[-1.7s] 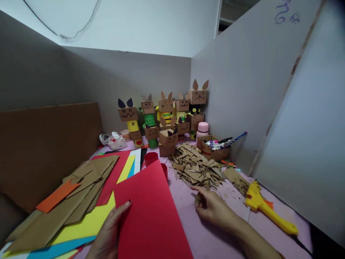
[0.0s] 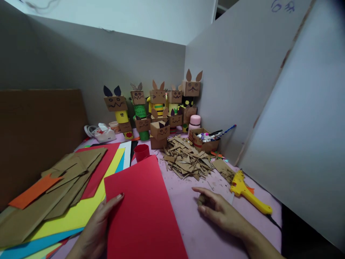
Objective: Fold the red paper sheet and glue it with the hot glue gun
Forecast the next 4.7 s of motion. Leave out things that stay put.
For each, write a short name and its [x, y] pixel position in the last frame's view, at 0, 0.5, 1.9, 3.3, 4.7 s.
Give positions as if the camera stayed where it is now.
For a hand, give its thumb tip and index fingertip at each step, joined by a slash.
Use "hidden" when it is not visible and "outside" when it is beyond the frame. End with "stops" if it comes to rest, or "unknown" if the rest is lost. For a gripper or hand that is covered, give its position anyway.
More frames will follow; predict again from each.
red paper sheet: [142, 214] [154, 222] [152, 230] stops
left hand: [130, 199]/[127, 194] [145, 203]/[147, 195] [148, 208]/[146, 230] [138, 209]/[144, 206] [167, 208]/[166, 228]
right hand: [199, 206]/[192, 190] [201, 201]/[197, 184] [171, 219]/[167, 194] [174, 210]/[171, 194] [190, 195]/[180, 194]

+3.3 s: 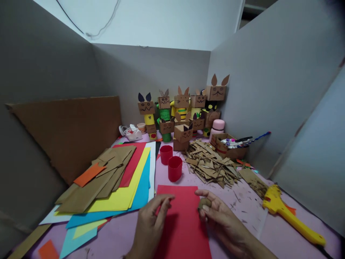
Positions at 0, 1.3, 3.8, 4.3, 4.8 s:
red paper sheet: [181, 224] [181, 224] outside outside [201, 249]
left hand: [169, 200]/[173, 200] [200, 204]/[198, 223] unknown
right hand: [204, 208]/[198, 193] [216, 198]/[206, 196] outside/[221, 242] outside/[225, 250] [232, 243]/[217, 241]

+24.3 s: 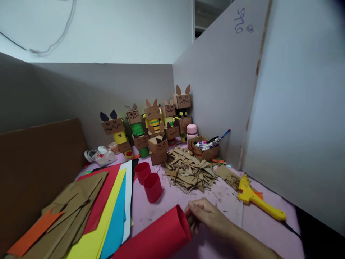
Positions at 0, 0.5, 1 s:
red paper sheet: [156, 239] [168, 244] [162, 258]
right hand: [188, 202]/[183, 228] [183, 224]/[187, 240] [184, 229]/[174, 234]

